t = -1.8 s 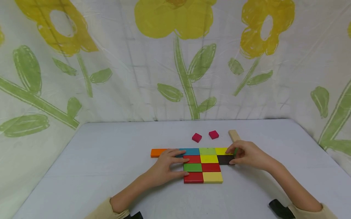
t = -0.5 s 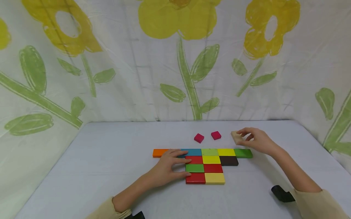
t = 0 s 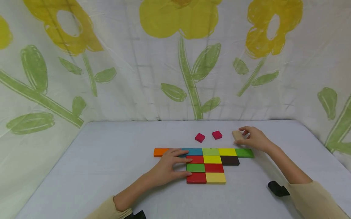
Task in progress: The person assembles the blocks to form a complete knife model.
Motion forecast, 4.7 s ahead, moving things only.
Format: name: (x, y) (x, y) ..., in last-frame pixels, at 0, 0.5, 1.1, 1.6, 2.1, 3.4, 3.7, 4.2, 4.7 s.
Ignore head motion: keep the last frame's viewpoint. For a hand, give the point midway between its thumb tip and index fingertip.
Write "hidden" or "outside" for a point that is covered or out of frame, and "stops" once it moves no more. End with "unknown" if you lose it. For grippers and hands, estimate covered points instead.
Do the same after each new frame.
natural wood rectangular block: (238, 136) (239, 136) (239, 135) (240, 134) (239, 138) (234, 158) (234, 162) (232, 166) (232, 167)
right hand: (235, 137) (239, 137) (235, 136) (237, 134) (235, 139) (231, 159) (229, 162) (227, 167) (227, 169)

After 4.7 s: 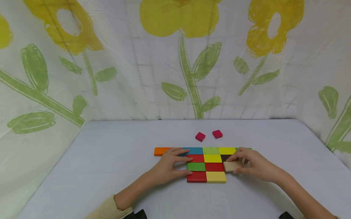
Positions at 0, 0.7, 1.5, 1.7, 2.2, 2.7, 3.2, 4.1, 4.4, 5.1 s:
right hand: (227, 168) (226, 169) (226, 169) (226, 169) (226, 169) (228, 165) (227, 150) (216, 133) stops

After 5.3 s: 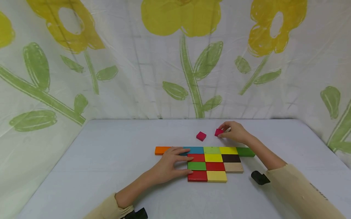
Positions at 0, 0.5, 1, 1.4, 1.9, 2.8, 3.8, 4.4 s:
small magenta square block: (219, 132) (222, 134) (228, 139) (234, 144) (241, 149) (245, 157) stops
right hand: (217, 133) (220, 135) (226, 141) (232, 146) (240, 151) (243, 158) stops

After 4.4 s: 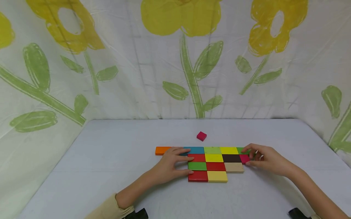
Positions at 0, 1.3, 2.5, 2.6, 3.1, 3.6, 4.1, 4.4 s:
right hand: (242, 160) (228, 144) (201, 133) (200, 134) (199, 136) (200, 137) stops

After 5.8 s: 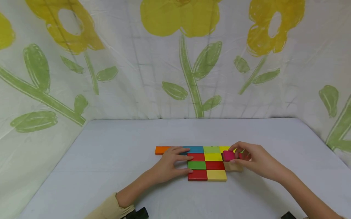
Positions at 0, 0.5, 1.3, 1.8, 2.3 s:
small magenta square block: (229, 156) (231, 163) (232, 173) (232, 175) hidden
right hand: (228, 158) (230, 166) (231, 176) (230, 178) unknown

